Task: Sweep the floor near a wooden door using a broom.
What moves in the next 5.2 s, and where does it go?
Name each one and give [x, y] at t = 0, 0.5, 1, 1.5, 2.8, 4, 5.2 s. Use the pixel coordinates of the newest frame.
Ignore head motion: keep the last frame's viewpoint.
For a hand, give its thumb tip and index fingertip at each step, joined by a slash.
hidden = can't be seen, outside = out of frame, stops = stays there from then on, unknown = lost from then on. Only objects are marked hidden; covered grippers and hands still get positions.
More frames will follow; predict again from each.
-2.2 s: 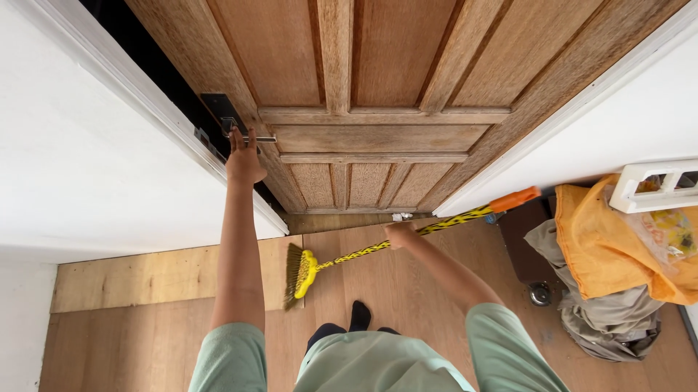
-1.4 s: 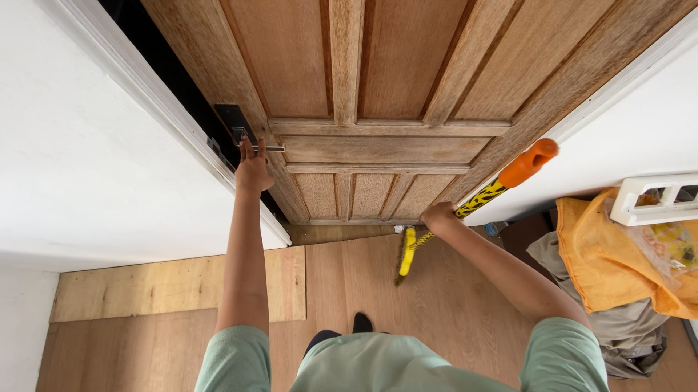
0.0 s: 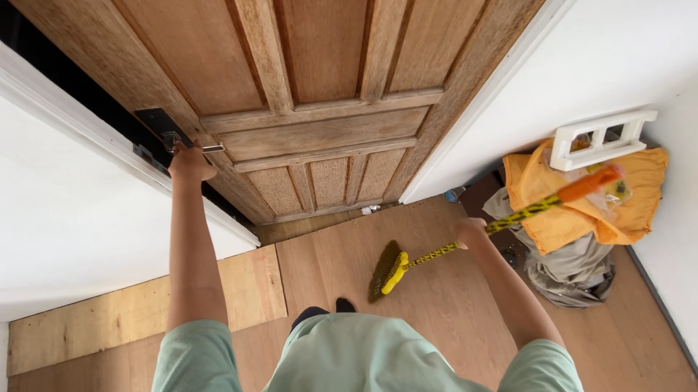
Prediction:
yellow broom with patterned handle and orange tip: [478, 233] [369, 212] [438, 213] [456, 202] [479, 213] [307, 262] [449, 203]
wooden panelled door: [313, 109] [316, 110] [311, 107] [309, 108] [308, 104] [308, 99] [311, 91]
left hand: [210, 172]/[195, 137] [211, 176]/[198, 140] [213, 174]/[196, 136] [213, 176]/[194, 135] [209, 170]/[202, 130] [214, 154]/[213, 128] [221, 168]/[196, 125]
right hand: [468, 244]/[463, 236] [352, 226]/[355, 218] [419, 222]/[425, 219] [445, 205]/[445, 199] [477, 221]/[474, 215] [284, 272]/[289, 265] [438, 209]/[438, 212]

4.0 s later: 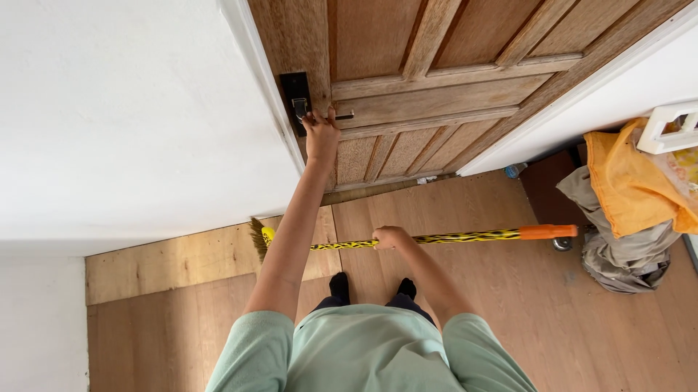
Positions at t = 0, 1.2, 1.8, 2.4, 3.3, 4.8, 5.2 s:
yellow broom with patterned handle and orange tip: [397, 241] [551, 187] [487, 205] [577, 193] [405, 198] [293, 245] [285, 246]
left hand: [324, 132]/[327, 105] [336, 146]/[320, 102] [331, 148]/[319, 107] [341, 152]/[320, 109] [442, 158]/[433, 155] [260, 242]/[235, 265] [186, 246]/[170, 269]
right hand: [375, 249]/[378, 243] [538, 193]/[538, 196] [463, 215]/[466, 213] [550, 197]/[553, 198] [403, 205]/[400, 195] [282, 249]/[283, 240] [277, 247]/[276, 239]

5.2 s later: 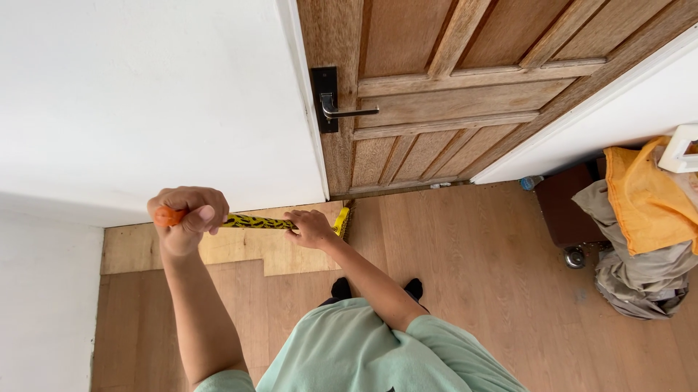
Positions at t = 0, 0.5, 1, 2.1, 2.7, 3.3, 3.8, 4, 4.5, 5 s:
yellow broom with patterned handle and orange tip: [297, 225] [402, 241] [311, 239] [465, 231] [471, 217] [461, 203] [424, 228] [366, 231] [281, 243] [384, 239]
left hand: [210, 203]/[192, 225] [332, 232]/[331, 244] [230, 229]/[208, 237] [418, 229]/[405, 228] [591, 198]/[544, 203] [459, 169]/[446, 182] [350, 219]/[342, 230] [263, 208]/[265, 232] [240, 229]/[226, 250] [333, 236]/[325, 253]
right hand: [287, 230]/[287, 222] [400, 246]/[401, 242] [289, 247]/[297, 249] [445, 225]/[449, 234] [394, 209]/[391, 207] [431, 203]/[432, 205] [411, 229]/[416, 236] [345, 238]/[354, 240] [258, 252]/[258, 241] [378, 227]/[379, 236]

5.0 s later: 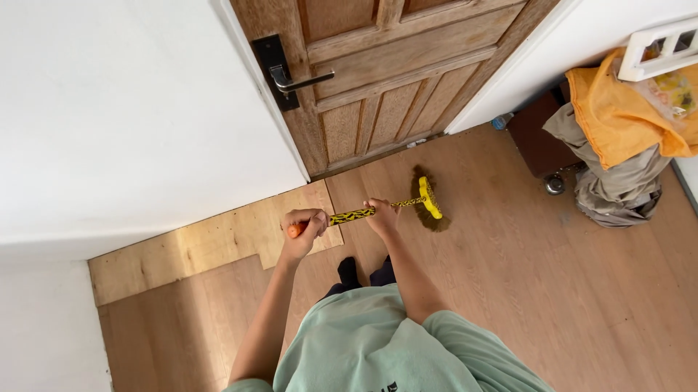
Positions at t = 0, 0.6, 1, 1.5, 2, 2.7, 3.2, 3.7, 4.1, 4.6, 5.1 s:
yellow broom with patterned handle and orange tip: [373, 211] [329, 229] [404, 194] [478, 154] [503, 161] [477, 175] [337, 221] [333, 195] [386, 186] [359, 161] [472, 145]
left hand: [319, 215]/[314, 234] [346, 217]/[312, 235] [377, 176]/[366, 196] [455, 136]/[452, 155] [608, 84]/[582, 110] [453, 175]/[445, 186] [254, 192]/[245, 231] [279, 185]/[280, 198] [330, 194]/[323, 204] [383, 100]/[365, 117] [462, 130]/[453, 140]
right hand: [366, 202]/[369, 211] [301, 230]/[310, 229] [380, 199]/[376, 192] [442, 157]/[456, 170] [433, 172]/[423, 162] [459, 180]/[459, 182] [314, 236]/[326, 232] [320, 200]/[330, 208] [383, 191]/[383, 194] [326, 178]/[336, 186] [445, 161]/[447, 162]

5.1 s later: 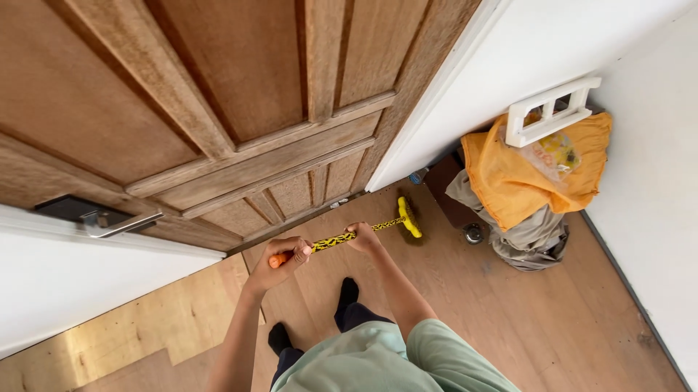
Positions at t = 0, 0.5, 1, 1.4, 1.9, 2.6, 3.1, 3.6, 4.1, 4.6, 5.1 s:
yellow broom with patterned handle and orange tip: [354, 234] [339, 205] [282, 241] [312, 203] [276, 182] [329, 165] [293, 160] [301, 173] [311, 182] [266, 212] [339, 183]
wooden panelled door: [256, 145] [256, 145] [280, 139] [275, 137] [266, 124] [273, 128] [275, 131] [271, 130] stops
left hand: [309, 252]/[304, 260] [184, 199]/[152, 190] [208, 215]/[186, 192] [195, 222]/[188, 195] [169, 196]/[171, 169] [171, 207]/[167, 169] [169, 212]/[164, 176] [168, 211]/[156, 174] stops
right hand: [345, 235]/[348, 236] [325, 210]/[336, 216] [270, 246]/[271, 246] [303, 207]/[305, 213] [257, 176]/[268, 189] [314, 162]/[328, 172] [274, 160]/[290, 170] [284, 177]/[298, 185] [291, 179]/[309, 190] [245, 207]/[260, 219] [323, 175]/[333, 187]

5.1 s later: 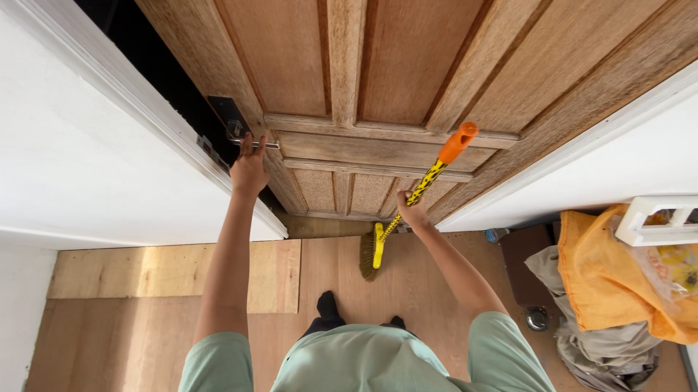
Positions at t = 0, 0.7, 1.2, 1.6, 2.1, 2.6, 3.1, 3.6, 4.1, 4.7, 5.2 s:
yellow broom with patterned handle and orange tip: [410, 204] [447, 190] [357, 196] [396, 202] [361, 192] [349, 198] [455, 214] [431, 215] [346, 187] [379, 207] [453, 203]
left hand: [260, 169]/[265, 133] [264, 175]/[258, 135] [269, 166]/[269, 131] [274, 163]/[276, 127] [275, 160]/[278, 125] [271, 162]/[271, 125] [274, 166]/[268, 126] [274, 165]/[268, 127] [276, 161]/[273, 128] [276, 160]/[277, 125] [275, 164]/[270, 127]
right hand: [398, 191]/[403, 205] [433, 176]/[438, 194] [337, 193]/[349, 205] [380, 198]/[390, 209] [343, 187]/[357, 199] [333, 189]/[343, 203] [445, 203]/[451, 219] [413, 208]/[428, 223] [326, 180]/[337, 193] [362, 207]/[366, 211] [435, 195]/[446, 207]

